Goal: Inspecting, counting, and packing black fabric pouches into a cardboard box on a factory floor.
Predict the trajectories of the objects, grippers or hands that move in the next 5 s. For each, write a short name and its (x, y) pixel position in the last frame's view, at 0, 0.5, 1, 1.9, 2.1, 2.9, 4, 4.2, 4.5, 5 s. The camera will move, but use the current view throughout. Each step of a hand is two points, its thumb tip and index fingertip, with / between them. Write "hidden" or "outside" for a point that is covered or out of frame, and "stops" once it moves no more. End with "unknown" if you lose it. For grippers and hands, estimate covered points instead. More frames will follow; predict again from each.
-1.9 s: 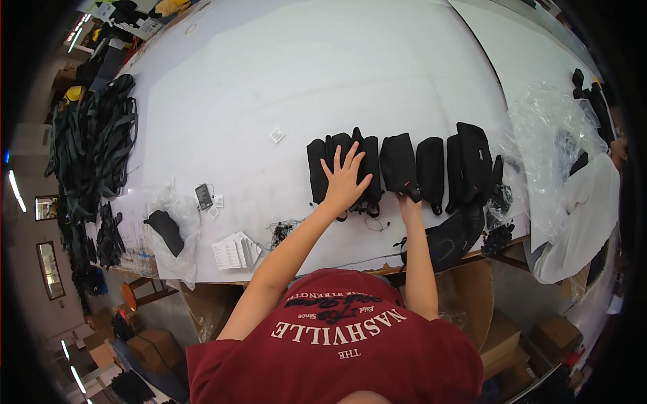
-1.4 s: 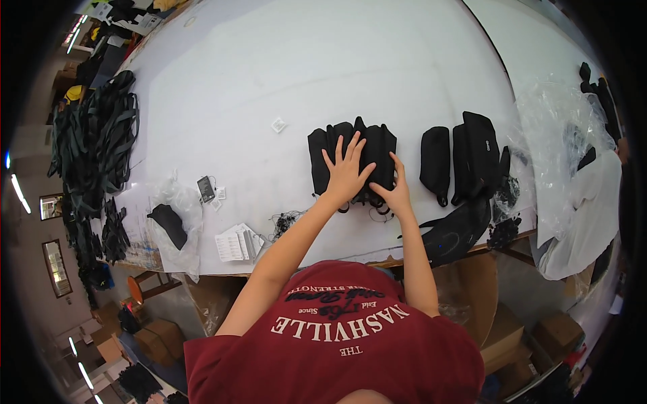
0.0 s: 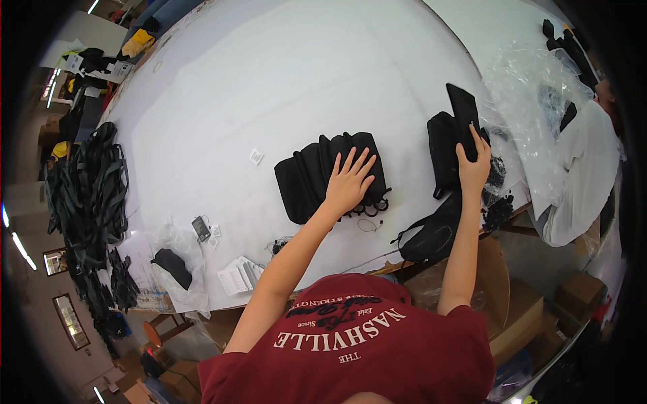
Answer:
stack of black fabric pouches: (330, 177) (334, 176) (336, 176) (321, 181) (321, 182) (332, 178) (342, 173) (350, 167) (286, 180) (221, 316)
black fabric pouch: (466, 120) (382, 159) (385, 160) hidden hidden hidden hidden hidden hidden hidden
black fabric pouch: hidden (453, 146) (421, 150) (364, 150) (381, 150) (373, 155) hidden hidden hidden hidden
black fabric pouch: (442, 150) (442, 150) (442, 150) (442, 150) (442, 150) (397, 145) (364, 162) (353, 188) (243, 267) (181, 359)
left hand: (373, 177)/(375, 156) (379, 175)/(384, 155) (376, 176)/(381, 156) (353, 174)/(354, 160) (354, 174)/(355, 161) (380, 174)/(376, 151) (318, 181)/(294, 178) (323, 172)/(311, 169) (264, 210)/(250, 197) (232, 340)/(224, 342)
right hand: (456, 146)/(468, 128) (402, 167)/(412, 147) (425, 167)/(434, 154) (371, 165)/(374, 150) (383, 164)/(387, 151) (413, 156)/(416, 139) (370, 171)/(379, 158) (374, 171)/(377, 166) (330, 182)/(337, 163) (236, 312)/(231, 288)

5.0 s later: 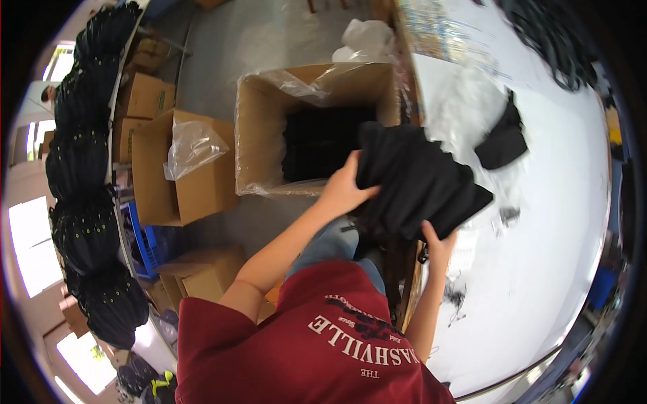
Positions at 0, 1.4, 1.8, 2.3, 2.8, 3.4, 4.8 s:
stack of black fabric pouches: (417, 182) (311, 166) (315, 163) (327, 167) (315, 166) (317, 160) (336, 166)
left hand: (376, 189)/(361, 152) (293, 187)/(288, 183) (293, 186)/(287, 181) (318, 194)/(319, 191) (336, 262)/(337, 257) (337, 257)/(338, 254) (359, 251)/(357, 250)
right hand: (421, 222)/(443, 211) (323, 179)/(335, 170) (330, 181)/(342, 170) (346, 179)/(361, 175) (330, 179)/(339, 172) (328, 181)/(347, 164) (395, 294)/(391, 292)

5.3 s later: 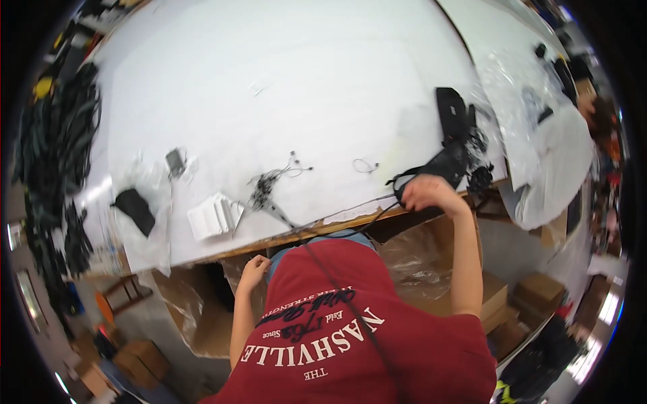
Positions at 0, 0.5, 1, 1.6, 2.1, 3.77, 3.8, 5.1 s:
black fabric pouch: (452, 115) (450, 115) (428, 93) (355, 126) (337, 150) (154, 247) (156, 249) (200, 195)
black fabric pouch: hidden hidden (421, 88) (323, 134) (330, 153) (354, 130) stops
black fabric pouch: (134, 210) (134, 210) (134, 210) (134, 210) (134, 210) (173, 216) (173, 218) (180, 243)
left hand: (268, 260)/(269, 263) (260, 253)/(262, 256) (259, 262)/(261, 266) (241, 202)/(239, 188) (246, 243)/(243, 230) (181, 228)/(185, 218) (179, 231)/(185, 223) (183, 258)/(174, 259)
right hand: (419, 190)/(410, 190) (443, 120)/(463, 121) (428, 109)/(436, 99) (360, 117)/(338, 115) (349, 134)/(329, 134) (209, 216)/(177, 205) (211, 217)/(184, 208) (245, 185)/(244, 169)

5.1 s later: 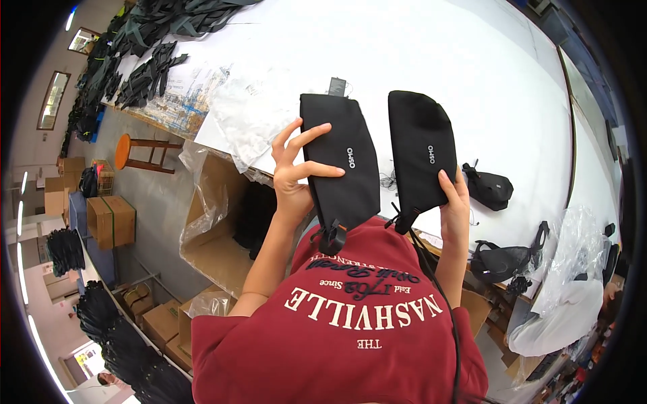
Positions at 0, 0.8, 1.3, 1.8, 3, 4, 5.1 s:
black fabric pouch: (423, 149) (408, 151) (402, 158) (394, 157) (445, 161) (404, 171) (377, 169)
black fabric pouch: (341, 162) (341, 162) (340, 171) (313, 172) (302, 217) (310, 225) (363, 250)
left hand: (341, 177)/(342, 172) (316, 153)/(324, 149) (311, 161)/(322, 160) (281, 164)/(303, 156) (328, 183)/(337, 192) (332, 206)/(356, 219) (339, 222)/(358, 219)
right hand: (443, 172)/(438, 157) (432, 165)/(425, 153) (424, 172)/(418, 156) (436, 169)/(416, 156) (433, 167)/(404, 170) (410, 174)/(384, 195) (395, 193)/(377, 217)

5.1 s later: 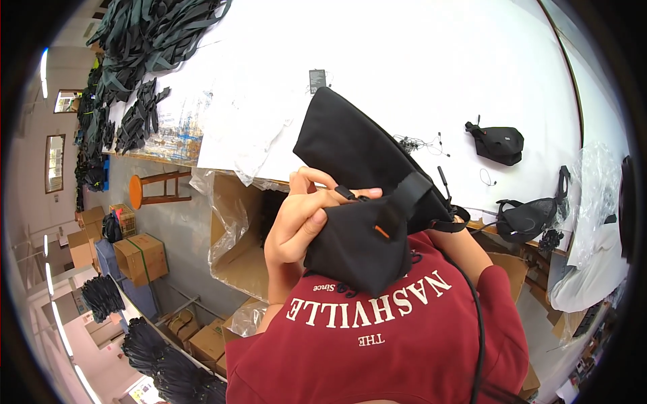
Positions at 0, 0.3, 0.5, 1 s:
black fabric pouch: (364, 154) (371, 150) (385, 135) (403, 122)
black fabric pouch: (361, 242) (368, 251) (355, 245) (242, 205)
left hand: (329, 219)/(353, 211) (344, 228)/(362, 225) (312, 224)/(337, 218) (251, 194)/(260, 196)
right hand: (390, 173)/(377, 202) (373, 160)/(362, 189) (386, 150)/(375, 178) (398, 133)/(387, 168)

